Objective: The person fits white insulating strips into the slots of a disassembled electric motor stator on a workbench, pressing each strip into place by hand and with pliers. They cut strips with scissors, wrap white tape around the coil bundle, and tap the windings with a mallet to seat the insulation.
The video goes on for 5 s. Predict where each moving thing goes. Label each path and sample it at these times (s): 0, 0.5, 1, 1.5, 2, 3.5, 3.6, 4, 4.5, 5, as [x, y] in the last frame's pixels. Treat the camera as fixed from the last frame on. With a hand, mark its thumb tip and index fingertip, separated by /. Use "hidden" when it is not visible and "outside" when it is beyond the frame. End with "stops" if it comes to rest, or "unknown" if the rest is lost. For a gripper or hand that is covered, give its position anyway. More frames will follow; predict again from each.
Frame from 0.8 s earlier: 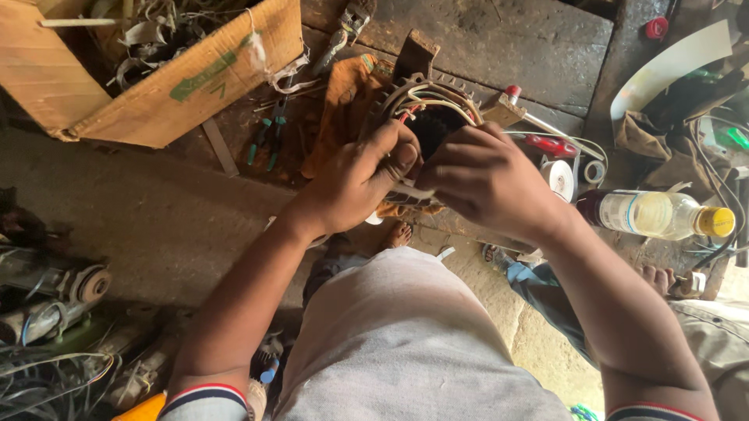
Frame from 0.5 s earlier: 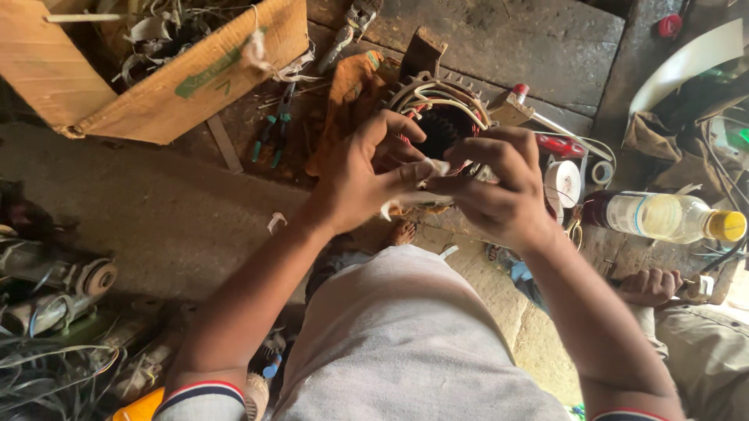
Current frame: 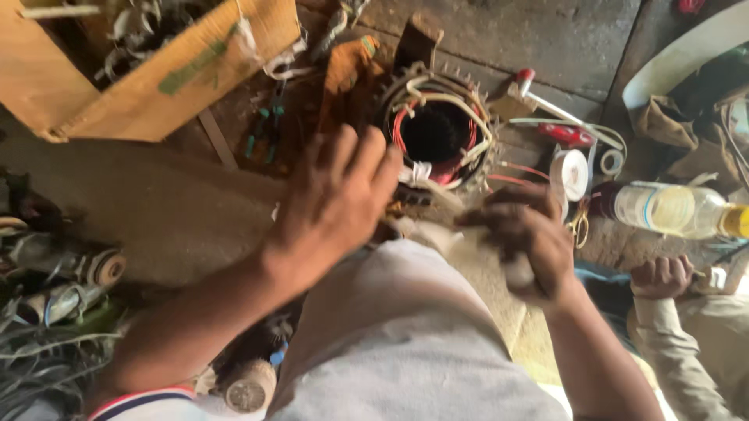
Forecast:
red-tipped mallet with metal handle: [550, 109] [550, 109] [550, 109] [553, 103] [632, 114] [479, 203] [439, 218] [609, 89] [531, 122] [543, 151]
white cloth tape strip: [426, 184] [428, 169] [427, 166] [442, 178] [425, 172] [387, 162] [386, 165] [391, 160] [435, 194] [447, 209]
left hand: [376, 169]/[383, 156] [414, 162]/[390, 165] [413, 156]/[379, 152] [426, 176]/[407, 178] [406, 166]/[400, 158] [373, 161]/[340, 163] [367, 161]/[343, 164] [385, 177]/[357, 159] [422, 199]/[408, 200] [426, 209]/[423, 207]
right hand: [500, 252]/[483, 241] [459, 287]/[484, 276] [507, 240]/[507, 221] [547, 109]/[551, 86] [595, 156]/[587, 126] [475, 257]/[469, 197] [474, 272]/[470, 213] [578, 146]/[598, 100] [534, 140]/[542, 112] [448, 212]/[458, 181]

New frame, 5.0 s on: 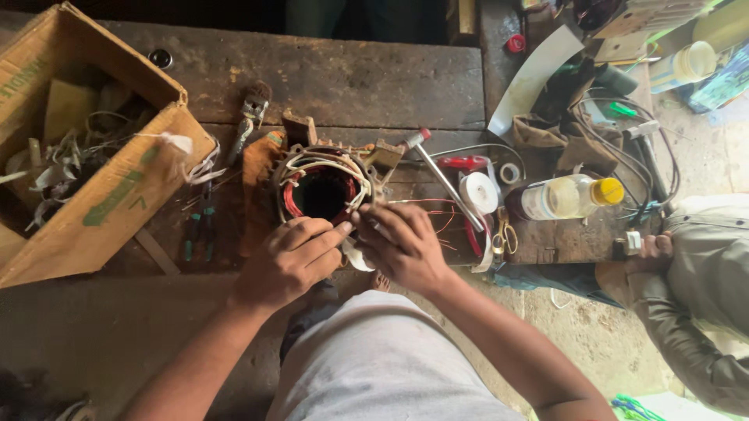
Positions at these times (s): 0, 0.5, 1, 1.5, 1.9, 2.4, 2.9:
white cloth tape strip: [353, 249] [348, 247] [354, 254] [350, 254] [344, 242] [323, 231] [327, 230]
left hand: [335, 255]/[331, 254] [334, 248]/[332, 252] [328, 236]/[319, 239] [312, 236]/[310, 234] [306, 228]/[308, 222] [292, 240]/[281, 244] [309, 222]/[275, 241]
right hand: [360, 252]/[353, 223] [358, 259]/[355, 224] [349, 241]/[330, 210] [344, 237]/[331, 210] [338, 219]/[333, 201] [359, 263]/[368, 249] [379, 278]/[381, 284]

